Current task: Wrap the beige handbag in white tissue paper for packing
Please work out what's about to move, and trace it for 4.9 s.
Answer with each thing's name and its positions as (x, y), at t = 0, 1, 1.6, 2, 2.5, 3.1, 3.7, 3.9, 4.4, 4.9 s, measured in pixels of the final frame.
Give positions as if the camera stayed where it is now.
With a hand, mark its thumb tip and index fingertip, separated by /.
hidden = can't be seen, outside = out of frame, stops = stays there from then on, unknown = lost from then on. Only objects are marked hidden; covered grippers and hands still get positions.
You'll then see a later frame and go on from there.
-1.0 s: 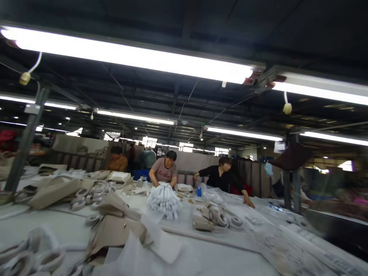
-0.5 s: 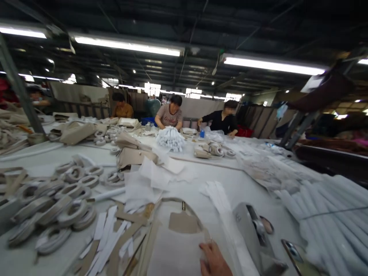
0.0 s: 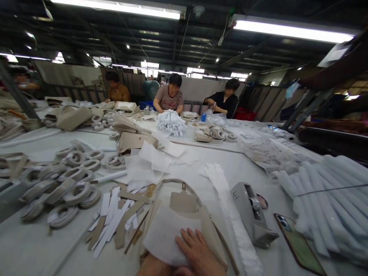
white tissue paper sheet: (171, 234) (177, 234) (177, 232) stops
left hand: (184, 275)/(189, 243) outside/(185, 241) outside/(185, 238) (175, 269)/(177, 265) (183, 270)/(184, 242) (184, 262)/(184, 243) (181, 262)/(181, 244) (183, 264)/(181, 244) (185, 265)/(181, 238) (186, 267)/(181, 234)
right hand: outside/(175, 240) (196, 267)/(178, 243) (192, 259)/(178, 241) (190, 260)/(179, 243) (188, 262)/(180, 245) (186, 258)/(179, 250) (184, 231)/(182, 237) (184, 233)/(184, 238) (185, 228)/(184, 233) (185, 233)/(182, 231)

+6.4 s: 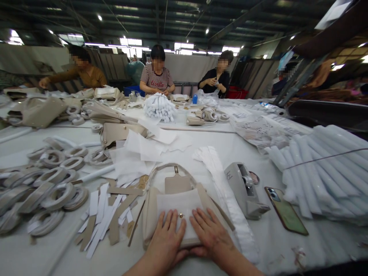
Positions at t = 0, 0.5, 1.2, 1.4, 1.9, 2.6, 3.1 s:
beige handbag: (178, 217) (178, 217) (179, 214) (176, 218) (170, 225) (172, 222) (174, 216)
left hand: (183, 253)/(184, 222) (184, 255)/(186, 219) (185, 247)/(186, 214) (189, 254)/(186, 215) (191, 257)/(185, 215) (190, 257)/(186, 217) (182, 242)/(184, 218)
right hand: (192, 253)/(188, 221) (195, 255)/(189, 221) (174, 164)/(174, 168) (175, 172)/(175, 177) (181, 215)/(176, 210) (180, 211)/(176, 213) (182, 211)/(178, 215)

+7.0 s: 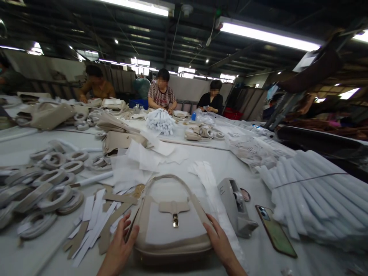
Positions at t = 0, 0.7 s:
left hand: (135, 222)/(130, 214) (134, 233)/(127, 222)

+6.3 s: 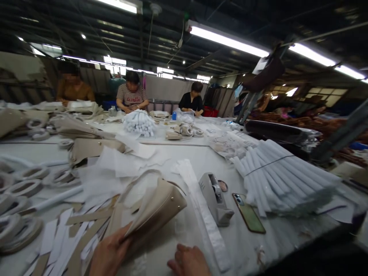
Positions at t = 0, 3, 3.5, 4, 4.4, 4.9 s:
beige handbag: (152, 215) (156, 215) (155, 216) (154, 223) stops
white tissue paper sheet: hidden (155, 217) (154, 215) (152, 221) stops
left hand: (126, 235)/(133, 224) (155, 183)/(153, 177) unknown

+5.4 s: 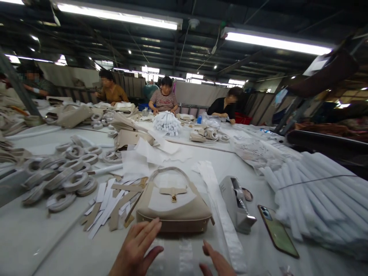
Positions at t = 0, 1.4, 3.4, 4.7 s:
white foam tube: hidden hidden (245, 215) (213, 209)
left hand: (157, 244)/(160, 223) (171, 238)/(176, 204) (156, 225)/(163, 206) unknown
right hand: (206, 263)/(208, 242) (182, 216)/(177, 202) (248, 234)/(250, 229) (191, 215)/(182, 207)

